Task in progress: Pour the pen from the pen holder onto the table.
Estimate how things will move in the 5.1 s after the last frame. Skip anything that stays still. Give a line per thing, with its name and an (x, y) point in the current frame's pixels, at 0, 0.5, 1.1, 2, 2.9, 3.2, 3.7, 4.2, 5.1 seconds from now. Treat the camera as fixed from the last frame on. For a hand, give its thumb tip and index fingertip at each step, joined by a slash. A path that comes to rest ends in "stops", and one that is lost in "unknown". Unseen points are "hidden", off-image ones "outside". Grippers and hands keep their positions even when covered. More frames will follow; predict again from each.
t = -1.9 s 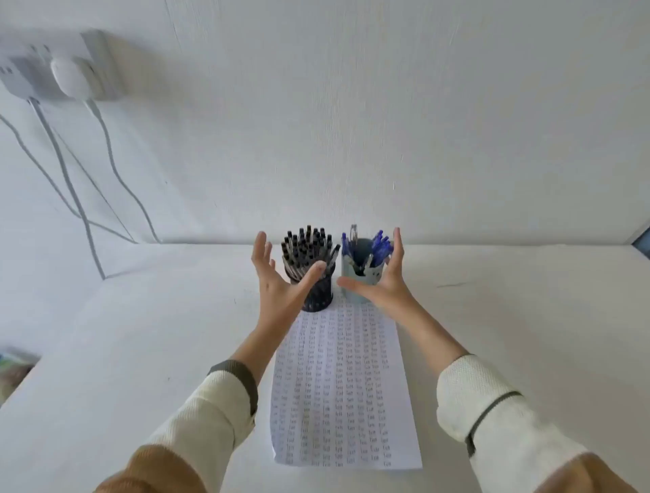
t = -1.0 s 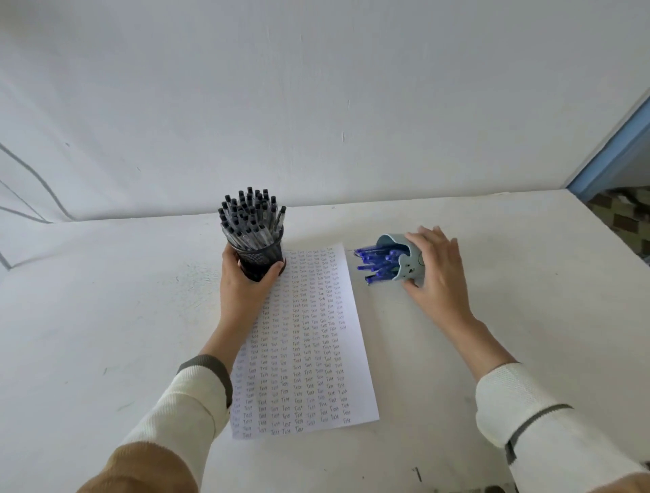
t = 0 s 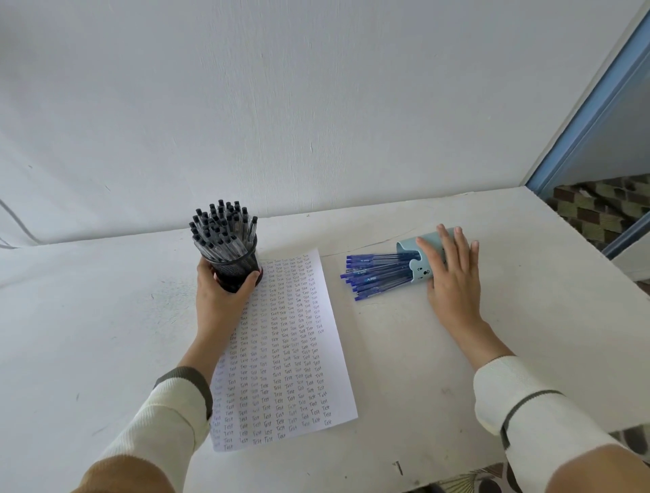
black mesh pen holder: (233, 266) (235, 266) (236, 267) (232, 267) (81, 316) (85, 316) (85, 308) (60, 311) (44, 318)
teal pen holder: (429, 254) (445, 249) (369, 203) (301, 228) stops
bunch of black pens: (223, 230) (224, 231) (225, 231) (224, 232) (138, 303) (141, 306) (143, 313) (136, 319) (142, 332)
left hand: (257, 274)/(217, 254) (257, 274)/(218, 255) (257, 274)/(219, 254) (256, 268)/(217, 249) (119, 335)/(101, 284) (116, 336)/(108, 283) (78, 332)/(100, 283) (51, 339)/(82, 286) (11, 363)/(74, 296)
right hand: (446, 272)/(426, 236) (463, 267)/(446, 231) (349, 230)/(382, 193) (274, 285)/(302, 258) (243, 301)/(302, 263) (253, 301)/(309, 261) (254, 299)/(308, 260) stops

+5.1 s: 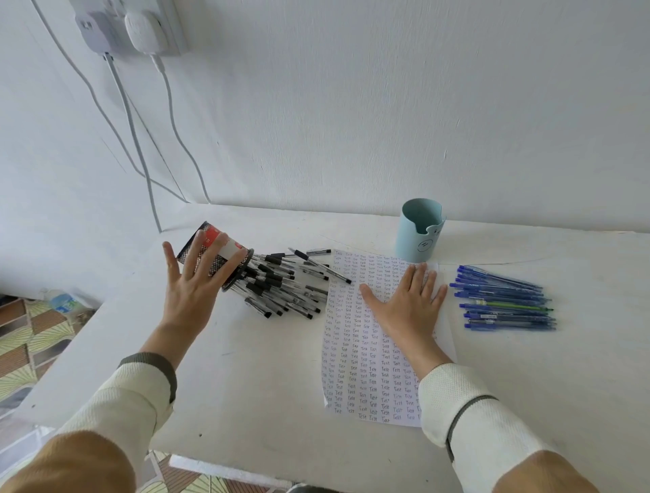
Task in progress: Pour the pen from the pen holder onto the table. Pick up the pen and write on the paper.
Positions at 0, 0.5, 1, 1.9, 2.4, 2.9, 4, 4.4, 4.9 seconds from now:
black mesh pen holder: (214, 255) (202, 264) (188, 251) (288, 189) (360, 216) (357, 220) (359, 232) stops
blue ballpoint pen: hidden hidden hidden hidden hidden hidden (501, 277) (497, 279) (515, 294)
left hand: (185, 283)/(233, 245) (178, 282)/(222, 251) (166, 279)/(207, 236) (306, 204)/(269, 176) (371, 229)/(345, 201) (369, 240)/(334, 210) (383, 278)/(373, 244) (395, 328)/(396, 313) (398, 355)/(416, 330)
right hand: (364, 285)/(418, 265) (364, 285)/(417, 264) (365, 284)/(418, 264) (325, 278)/(316, 267) (402, 287)/(396, 278) (413, 313)/(404, 299) (465, 286)/(462, 280) (466, 263)/(482, 258) (505, 276)/(472, 265)

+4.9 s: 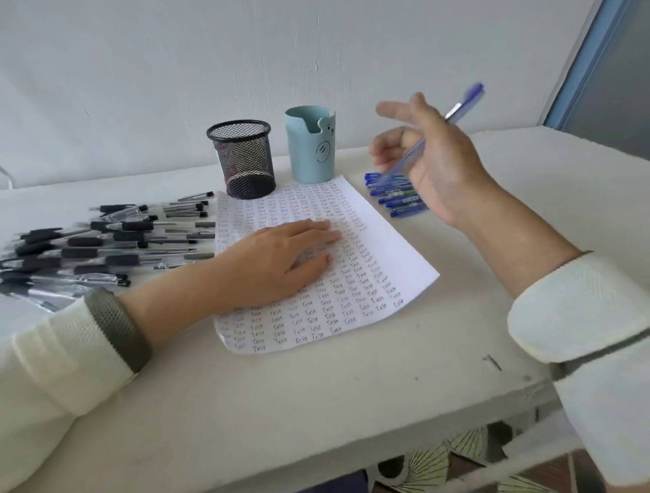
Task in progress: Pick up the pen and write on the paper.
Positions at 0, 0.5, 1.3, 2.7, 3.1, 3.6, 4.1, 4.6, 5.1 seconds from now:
blue ballpoint pen: (430, 137) (414, 185) (402, 186) (404, 184) (405, 184) (421, 179) (436, 155) (418, 127) (395, 137)
left hand: (328, 257)/(341, 230) (316, 274)/(330, 245) (328, 260)/(352, 240) (328, 260)/(352, 239) (328, 260)/(352, 239) (329, 259)/(352, 239) (335, 257)/(352, 240) (339, 262)/(356, 243) (341, 260)/(357, 238)
right hand: (414, 99)/(376, 113) (345, 206)/(376, 215) (360, 214)/(380, 223) (365, 214)/(388, 218) (366, 213)/(389, 218) (377, 199)/(385, 213) (434, 111)/(400, 139) (414, 104)/(397, 123) (387, 144)/(375, 132)

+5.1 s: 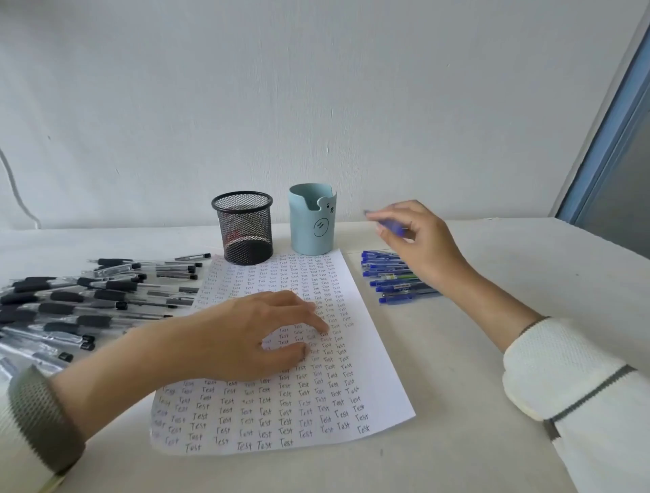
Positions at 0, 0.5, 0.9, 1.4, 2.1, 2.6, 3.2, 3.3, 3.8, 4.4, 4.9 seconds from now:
blue ballpoint pen: (389, 224) (339, 270) (305, 298) (269, 299) (148, 223) (139, 246) (128, 252) stops
blue ballpoint pen: hidden hidden hidden hidden hidden hidden hidden hidden hidden (396, 255) (391, 204)
left hand: (312, 350)/(335, 327) (295, 316)/(308, 301) (258, 273)/(261, 268) (282, 289)/(283, 283) (158, 220)/(154, 220) (145, 239)/(125, 242) (178, 257)/(176, 256) (175, 260)/(176, 260) (171, 261)/(171, 263) (250, 286)/(258, 279) (290, 317)/(301, 290)
right hand: (380, 229)/(368, 217) (349, 270)/(318, 250) (340, 282)/(307, 279) (363, 279)/(333, 289) (353, 280)/(332, 291) (354, 280)/(332, 290) (357, 281)/(334, 289) (357, 280)/(333, 289) (356, 280)/(334, 287) (399, 249)/(398, 267) (387, 189)/(377, 204)

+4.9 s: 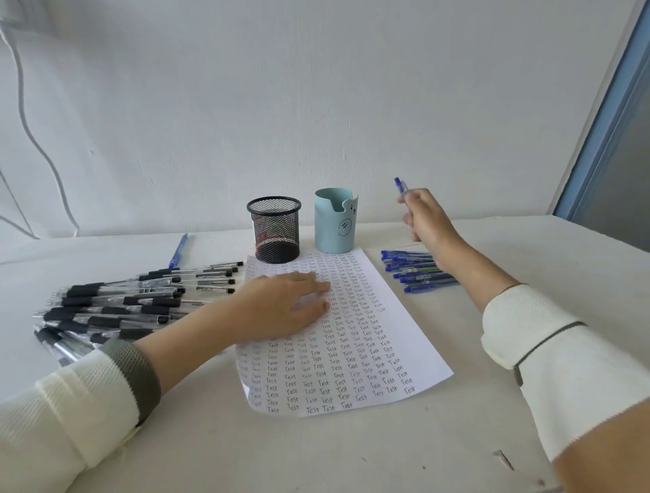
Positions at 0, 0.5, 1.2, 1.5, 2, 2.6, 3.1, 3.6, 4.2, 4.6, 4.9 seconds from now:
blue ballpoint pen: (410, 203) (412, 212) (419, 266) (414, 269) (413, 270) (416, 269) (415, 268) (430, 260) (348, 242) (334, 286) (334, 296)
left hand: (330, 305)/(333, 282) (342, 311)/(346, 281) (368, 348)/(358, 298) (367, 353)/(357, 297) (369, 352)/(358, 298) (368, 352)/(359, 298) (368, 353)/(359, 297) (367, 352)/(358, 297) (322, 325)/(320, 295) (283, 297)/(283, 283) (240, 294)/(253, 278)
right hand: (407, 191)/(398, 204) (388, 180)/(368, 203) (375, 282)/(399, 294) (377, 290)/(396, 299) (377, 292)/(396, 302) (380, 292)/(403, 298) (382, 292)/(405, 297) (388, 268)/(396, 289) (346, 245)/(336, 232) (328, 287)/(322, 281) (325, 294)/(318, 275)

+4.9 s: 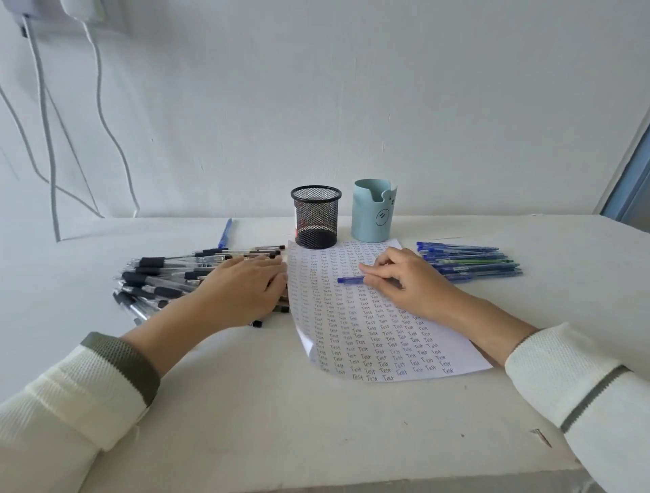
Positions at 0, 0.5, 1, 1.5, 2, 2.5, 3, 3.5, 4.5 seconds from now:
bunch of black pens: (183, 283) (178, 286) (232, 274) stops
blue ballpoint pen: (372, 281) (372, 279) (357, 280) (360, 282) (255, 199) (240, 224) (240, 230) stops
blue ballpoint pen: hidden hidden hidden hidden hidden (446, 240) (423, 205) (447, 208) (460, 262)
left hand: (286, 273)/(296, 260) (267, 273)/(277, 256) (289, 281)/(283, 279) (334, 283)/(338, 268) (246, 199)/(245, 206) (233, 223)/(220, 231) (235, 242)/(218, 240) (233, 237)/(215, 241) (382, 284)/(380, 269)
right hand: (364, 278)/(356, 261) (379, 275)/(365, 269) (367, 280)/(350, 267) (399, 249)/(383, 245) (446, 238)/(444, 251) (441, 232)/(437, 234) (409, 196)/(418, 202) (418, 179)/(406, 192) (418, 282)/(438, 298)

